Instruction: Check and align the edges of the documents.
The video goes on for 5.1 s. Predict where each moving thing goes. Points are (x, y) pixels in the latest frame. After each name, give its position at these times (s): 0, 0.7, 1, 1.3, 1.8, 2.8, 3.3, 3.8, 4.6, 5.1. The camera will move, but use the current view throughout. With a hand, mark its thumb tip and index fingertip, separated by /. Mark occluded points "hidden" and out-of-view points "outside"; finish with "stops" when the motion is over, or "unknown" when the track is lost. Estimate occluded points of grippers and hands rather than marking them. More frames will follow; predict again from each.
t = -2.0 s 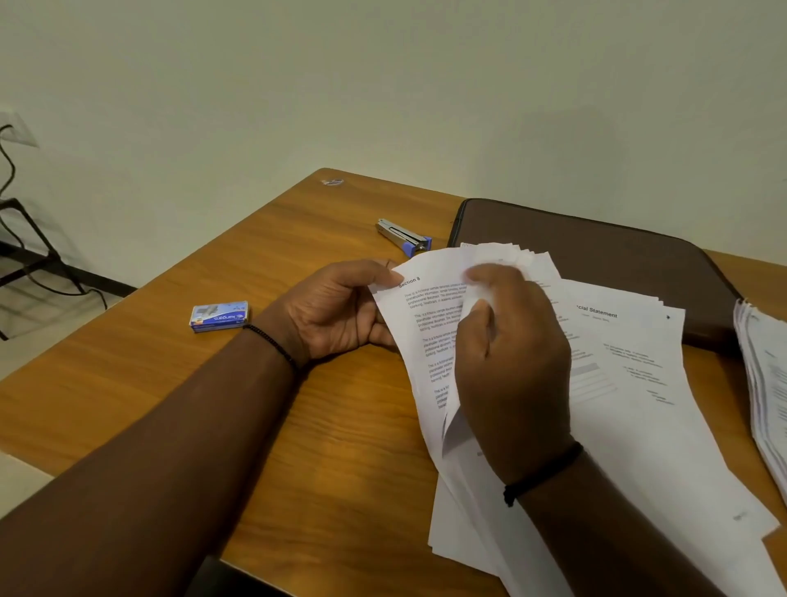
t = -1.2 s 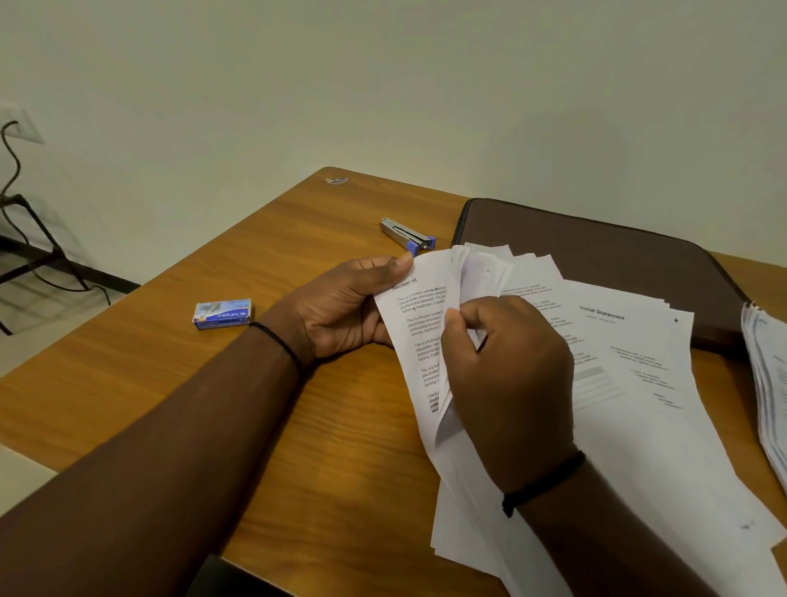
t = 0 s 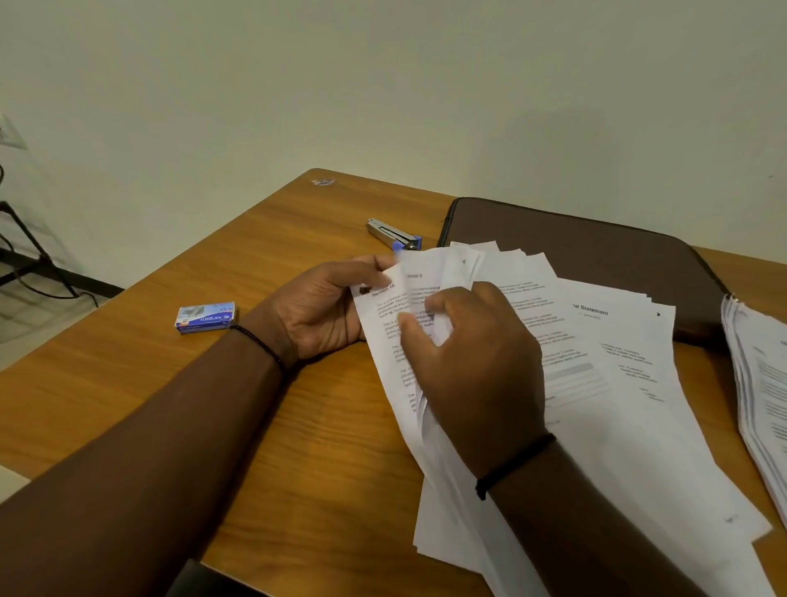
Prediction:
stack of printed documents: (504, 409) (515, 432) (506, 354) (487, 263) (394, 216) (381, 347) (427, 343) (526, 372) (334, 244) (480, 354)
stack of printed documents with title page: (621, 418) (621, 418) (621, 418) (621, 418) (621, 418) (571, 418) (585, 487) (546, 576) (662, 188) hidden
left hand: (390, 285)/(418, 271) (415, 298)/(435, 288) (407, 248)/(435, 219) (397, 132)/(411, 84) (321, 212)/(323, 209) (333, 327)/(332, 319) (376, 331)/(391, 291) (463, 348)/(475, 314) (327, 228)/(354, 195) (339, 151)/(435, 182)
right hand: (400, 311)/(429, 303) (454, 280)/(441, 273) (573, 249)/(643, 223) (609, 179)/(612, 132) (499, 265)/(484, 280) (574, 353)/(643, 367) (540, 346)/(577, 350) (602, 341)/(607, 359) outside (624, 216)/(722, 138)

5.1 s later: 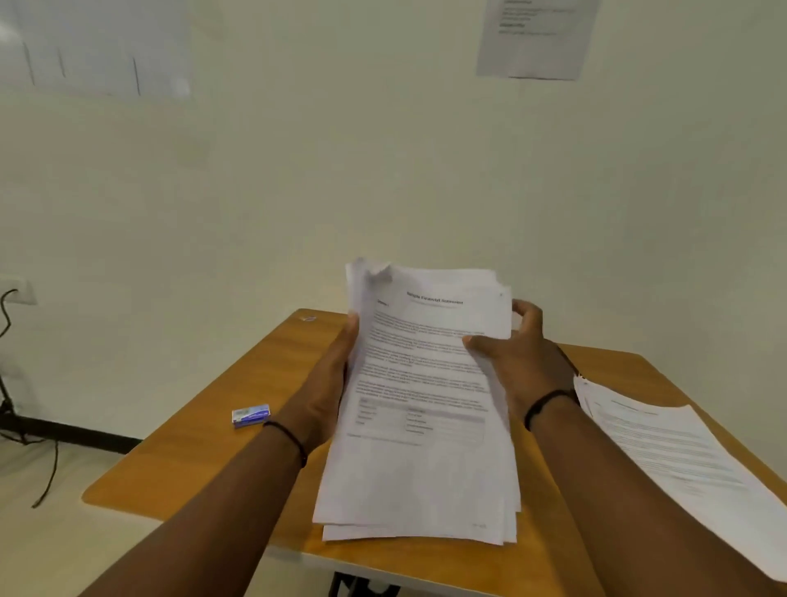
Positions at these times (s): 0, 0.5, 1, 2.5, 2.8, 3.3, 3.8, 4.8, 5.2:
stack of printed documents: (424, 400) (441, 358) (441, 353) (444, 394) (455, 386) (442, 377) (431, 418) (428, 418) (433, 428)
left hand: (361, 321)/(397, 328) (411, 381)/(405, 358) (403, 319)/(406, 316) (363, 351)/(365, 342) (397, 347)/(391, 334) (376, 378)/(377, 364) (375, 410)/(381, 404) (354, 352)/(386, 397) (357, 363)/(383, 396)
right hand: (471, 336)/(500, 305) (468, 378)/(471, 358) (475, 331)/(479, 317) (530, 382)/(533, 358) (533, 370)/(539, 340) (502, 392)/(524, 373) (487, 432)/(524, 389) (359, 444)/(377, 464) (401, 401)/(404, 377)

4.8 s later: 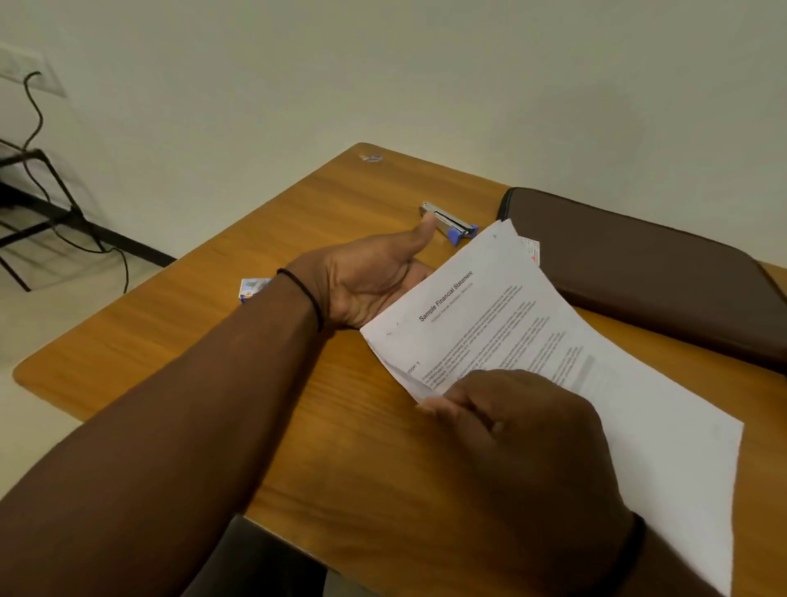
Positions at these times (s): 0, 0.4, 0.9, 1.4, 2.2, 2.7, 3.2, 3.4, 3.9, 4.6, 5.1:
stack of printed documents: (559, 369) (565, 390) (569, 389) (560, 397) (590, 400) (573, 399) (604, 403) (601, 407) (578, 403) (597, 403) (579, 407)
left hand: (437, 222)/(480, 307) (440, 242)/(476, 306) (438, 233)/(481, 303) (440, 235)/(480, 302) (446, 240)/(490, 328) (443, 241)/(481, 313) (442, 280)/(466, 308) (446, 260)/(469, 305) (444, 256)/(472, 311) (442, 244)/(475, 308) (441, 248)/(469, 308)
right hand: (429, 394)/(450, 418) (523, 338)/(540, 293) (421, 393)/(442, 381) (486, 343)/(523, 339) (435, 384)/(467, 396) (581, 314)/(622, 273) (455, 373)/(467, 385) (444, 381)/(464, 392) (541, 323)/(532, 303) (443, 369)/(457, 379) (623, 325)/(553, 305)

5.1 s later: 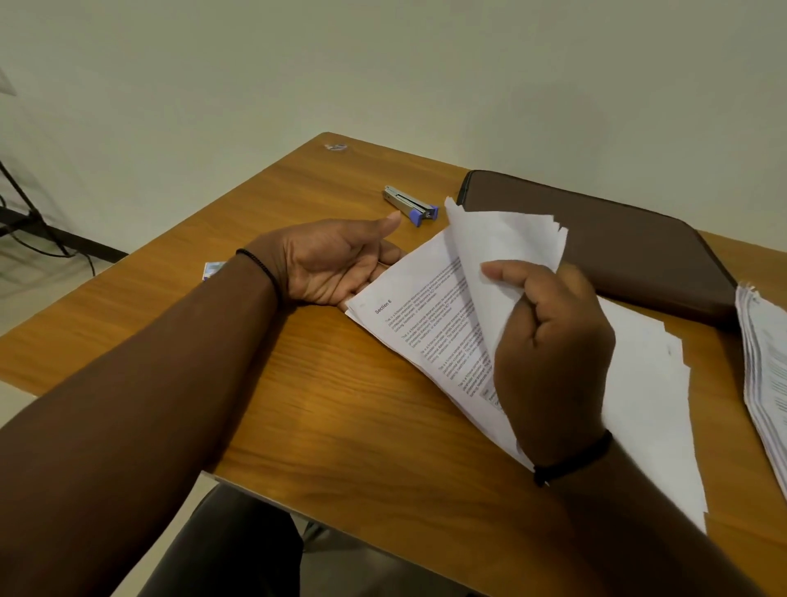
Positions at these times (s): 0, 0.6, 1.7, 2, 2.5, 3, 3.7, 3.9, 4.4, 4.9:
stack of printed documents: (523, 357) (548, 352) (553, 350) (544, 358) (547, 350) (548, 360) (548, 357) (565, 365) (544, 361) (530, 346)
left hand: (397, 222)/(427, 280) (396, 216)/(428, 281) (393, 211)/(425, 282) (402, 241)/(425, 283) (392, 277)/(419, 286) (398, 249)/(416, 285) (394, 270)/(420, 284) (398, 266)/(423, 289) (399, 259)/(424, 285) (415, 302)/(450, 278)
right hand: (540, 268)/(494, 264) (411, 322)/(428, 334) (409, 328)/(424, 341) (458, 286)/(479, 286) (439, 305)/(441, 291) (404, 320)/(421, 329) (399, 337)/(414, 333) (417, 322)/(427, 339) (541, 261)/(590, 223) (540, 256)/(566, 224)

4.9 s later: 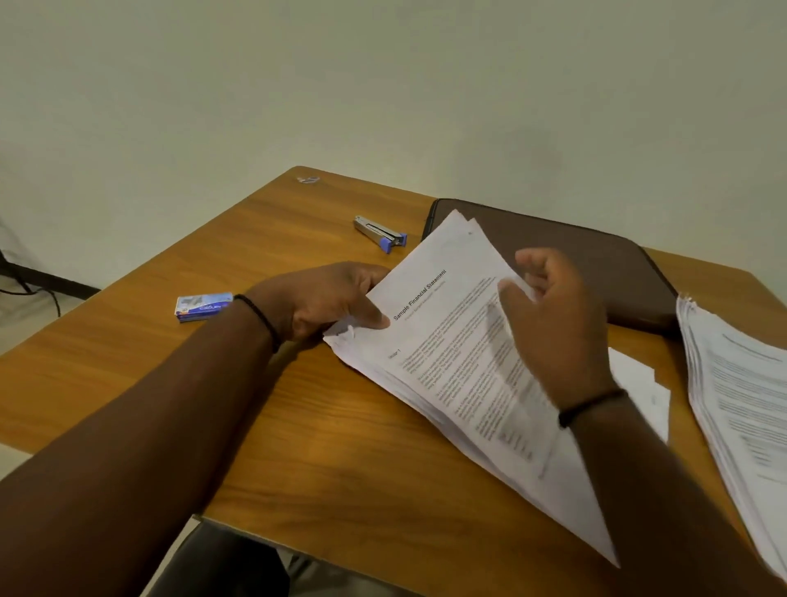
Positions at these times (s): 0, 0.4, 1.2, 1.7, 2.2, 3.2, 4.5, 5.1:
stack of printed documents: (492, 363) (508, 319) (543, 257) (546, 267) (541, 264) (534, 246) (550, 259) (455, 408)
left hand: (384, 327)/(416, 303) (374, 140)/(401, 181) (453, 31)/(468, 51) outside (422, 83)/(457, 123) (436, 190)/(451, 205) outside/(475, 18) (376, 217)/(371, 242)
right hand: (495, 279)/(516, 249) (557, 248)/(551, 234) (718, 120)/(705, 108) outside outside/(726, 149) (576, 315)/(578, 293) outside (576, 251)/(558, 274)

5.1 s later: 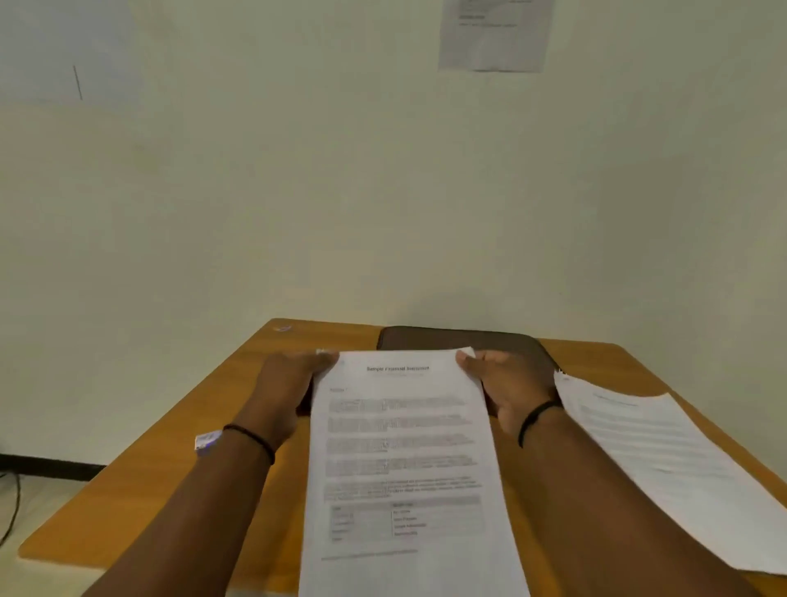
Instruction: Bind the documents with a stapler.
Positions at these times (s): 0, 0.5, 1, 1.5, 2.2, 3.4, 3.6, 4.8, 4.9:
stack of printed documents: (406, 474) (372, 508) (366, 500) (356, 490) (355, 497) (360, 509) stops
small silver and blue stapler: hidden (342, 360) (342, 360) (337, 358) (403, 352) (418, 412) (417, 410) (418, 400) (416, 403)
left hand: (337, 355)/(336, 370) (323, 401)/(318, 400) (362, 398)/(353, 411) (342, 393)/(326, 408) (341, 392)/(325, 409) (353, 396)/(343, 410) stops
right hand: (457, 356)/(455, 371) (406, 396)/(404, 403) (384, 381)/(385, 398) (338, 369)/(356, 365) (411, 320)/(404, 333) (400, 400)/(401, 419) (399, 400)/(401, 417) (405, 391)/(402, 396) (406, 397)/(402, 403)

